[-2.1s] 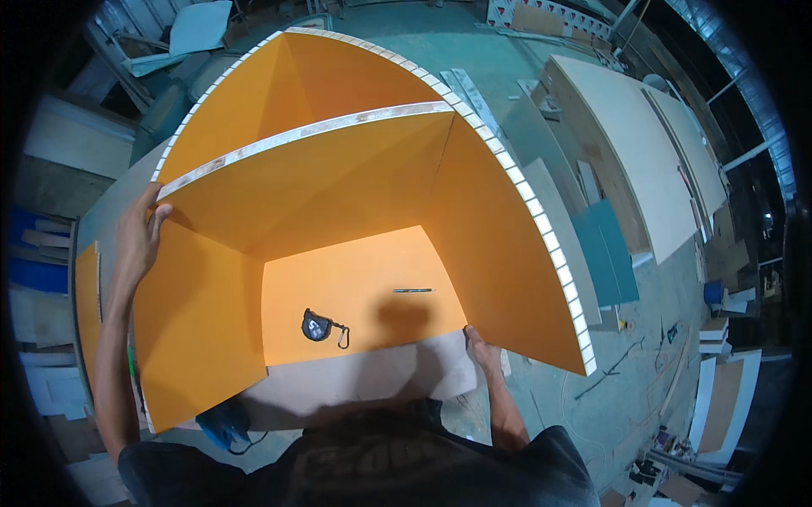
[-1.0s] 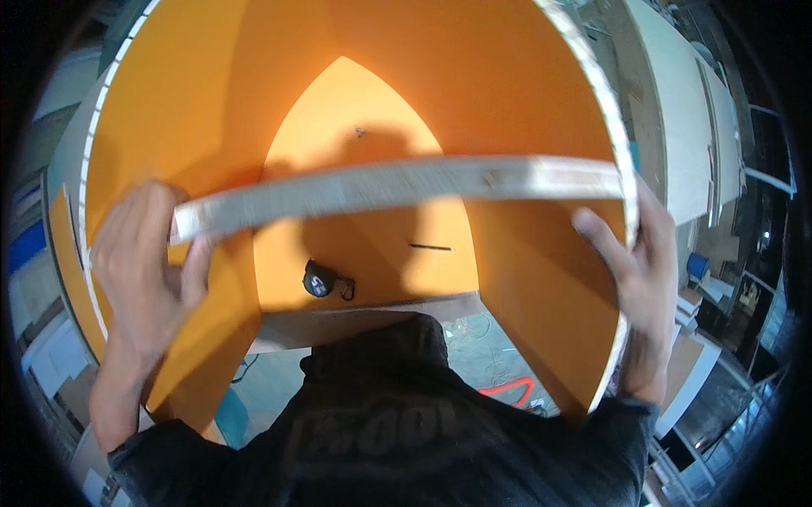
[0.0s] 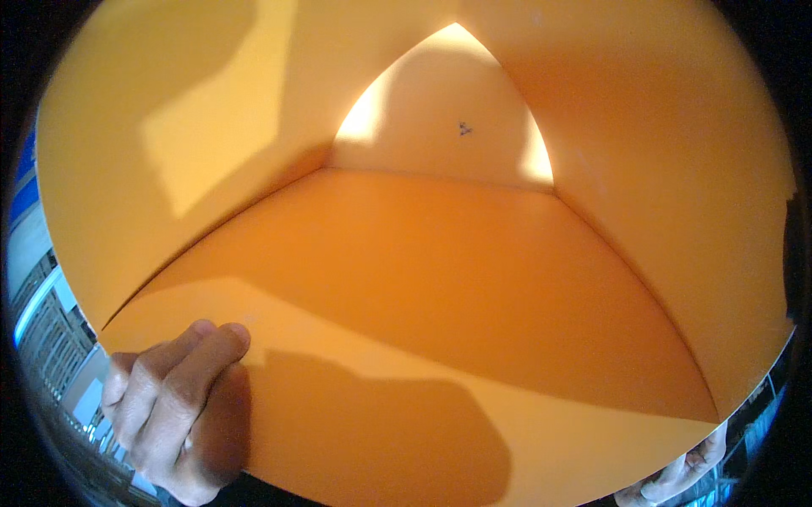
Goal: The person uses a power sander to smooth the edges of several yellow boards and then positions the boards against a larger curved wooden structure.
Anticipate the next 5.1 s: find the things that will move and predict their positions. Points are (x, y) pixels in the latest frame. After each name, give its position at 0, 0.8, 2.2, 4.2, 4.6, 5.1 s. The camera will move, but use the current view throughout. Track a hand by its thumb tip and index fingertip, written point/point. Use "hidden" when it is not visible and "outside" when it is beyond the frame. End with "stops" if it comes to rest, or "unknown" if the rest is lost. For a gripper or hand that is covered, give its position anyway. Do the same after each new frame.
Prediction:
rectangular yellow board: (419, 323) (449, 315) (428, 336) (409, 355) (406, 319) (453, 339)
left hand: (264, 397)/(231, 370) (264, 405)/(224, 361) (293, 406)/(283, 405) (403, 331)/(369, 372) (416, 312)/(427, 371) (428, 317)/(445, 404)
right hand: (690, 421)/(706, 383) (679, 443)/(703, 408) (688, 431)/(720, 403) (721, 378)/(746, 342) (736, 370)/(764, 331) (725, 391)/(767, 354)

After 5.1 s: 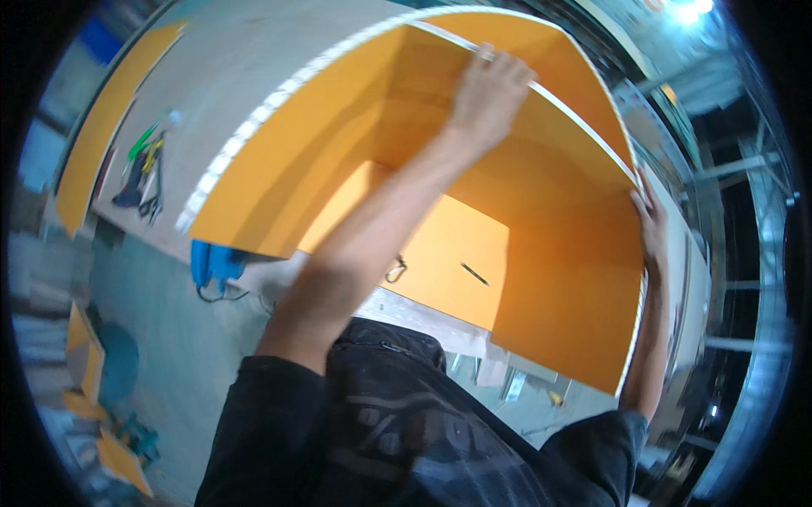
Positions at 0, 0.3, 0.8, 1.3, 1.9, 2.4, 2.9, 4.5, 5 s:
rectangular yellow board: (488, 150) (496, 155) (501, 154) (507, 157) (497, 156) (496, 149) (494, 148) hidden hidden
left hand: (496, 102)/(516, 77) (466, 111)/(481, 68) (460, 109)/(476, 67) (465, 110)/(480, 66) (462, 108)/(474, 65) (459, 103)/(470, 56) (460, 104)/(470, 58) unknown
right hand: (629, 189)/(634, 165) (654, 231)/(645, 213) (534, 383)/(527, 375) (401, 424)/(395, 424) (444, 408)/(438, 406) (417, 414)/(411, 412) (423, 405)/(419, 404) (371, 413)/(373, 411) (299, 398)/(291, 394)

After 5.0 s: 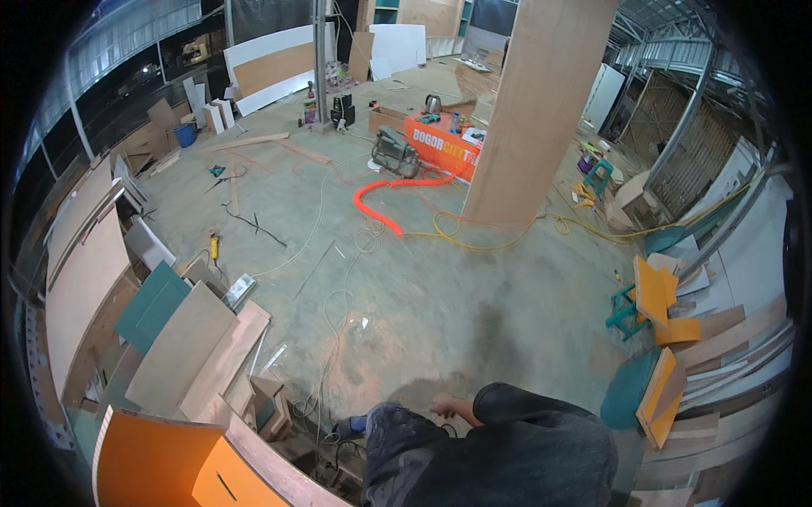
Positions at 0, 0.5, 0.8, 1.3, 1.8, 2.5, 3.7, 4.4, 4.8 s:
large curved yellow wooden structure: (184, 472) (184, 472) (184, 472) (184, 472) (184, 472) outside outside hidden outside
right hand: (427, 412)/(434, 416) (407, 402)/(413, 406) (412, 396)/(419, 395) (354, 367)/(357, 368) (291, 401)/(300, 406) (223, 427)/(216, 417) outside outside outside

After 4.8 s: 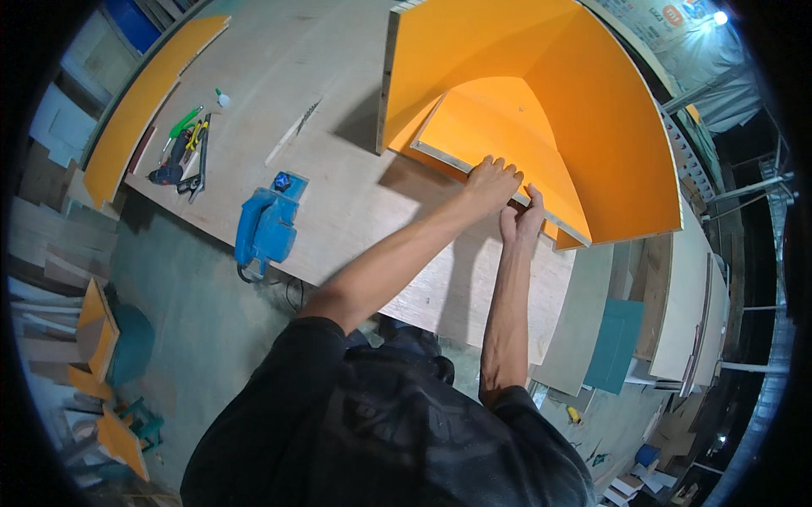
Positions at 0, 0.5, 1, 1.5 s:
rectangular yellow board: (501, 146) (518, 283) (451, 354) (420, 324)
left hand: (505, 187)/(516, 176) (430, 260)/(448, 220) (400, 269)/(382, 278) (340, 286)/(334, 304)
right hand: (534, 188)/(533, 178) (577, 357)/(588, 326) (541, 423)/(536, 403) (499, 343)/(495, 347)

